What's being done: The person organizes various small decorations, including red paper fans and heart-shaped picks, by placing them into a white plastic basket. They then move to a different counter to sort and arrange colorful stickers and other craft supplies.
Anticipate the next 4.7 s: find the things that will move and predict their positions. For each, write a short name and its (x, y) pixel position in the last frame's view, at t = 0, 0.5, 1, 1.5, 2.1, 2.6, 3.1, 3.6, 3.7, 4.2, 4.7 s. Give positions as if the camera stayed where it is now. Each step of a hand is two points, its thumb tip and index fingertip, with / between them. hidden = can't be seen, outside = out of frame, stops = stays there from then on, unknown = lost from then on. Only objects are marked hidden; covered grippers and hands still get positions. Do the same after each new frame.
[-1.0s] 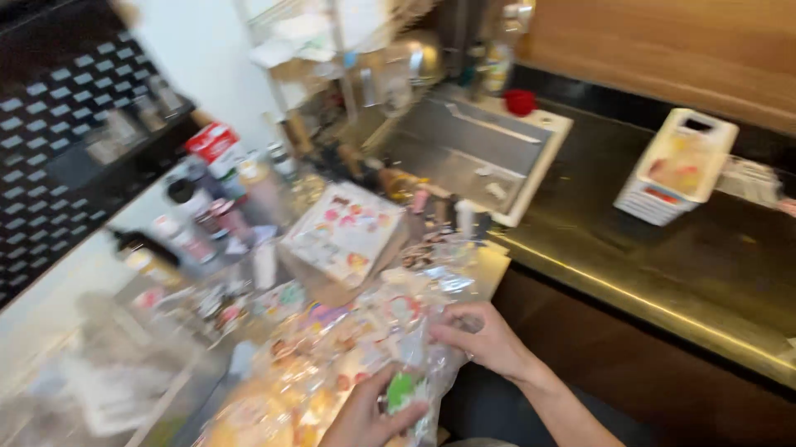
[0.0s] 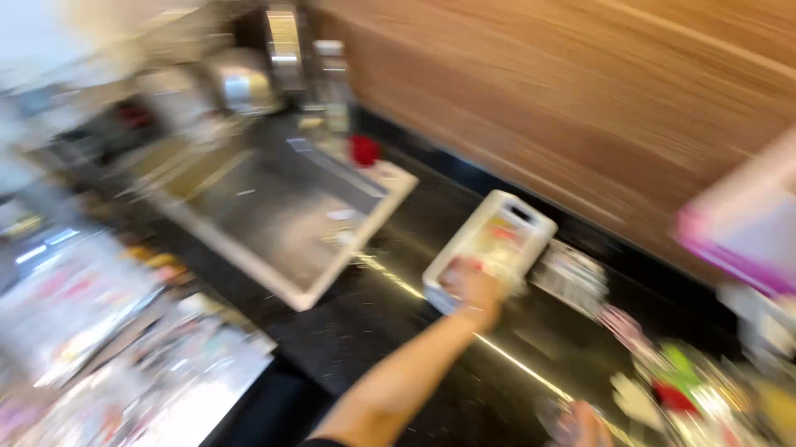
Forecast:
clear packet of rainbow toppers: outside outside outside outside (531, 228) (500, 256) (472, 233) (485, 301) (483, 320) (496, 223) (517, 231)
empty clear plastic bag: hidden hidden hidden hidden hidden hidden hidden hidden (513, 355) (582, 378) (553, 345)
left hand: (488, 293)/(485, 290) (454, 307)/(463, 301) (28, 345)/(0, 341) (9, 372)/(28, 354) (471, 276)/(470, 259) (515, 295)/(510, 285) (361, 305)/(372, 301) (439, 314)/(447, 305) (483, 316)/(482, 302) (475, 225)/(474, 216) (524, 265)/(518, 244)

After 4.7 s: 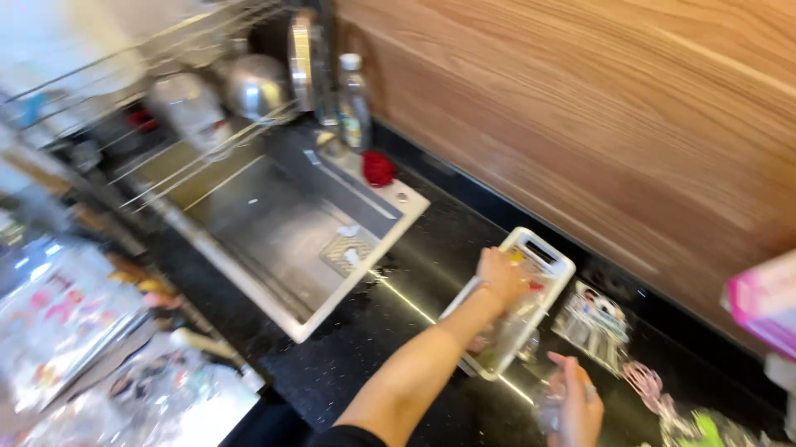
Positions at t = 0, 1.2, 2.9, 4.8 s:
left hand: (524, 300)/(520, 276) outside unknown

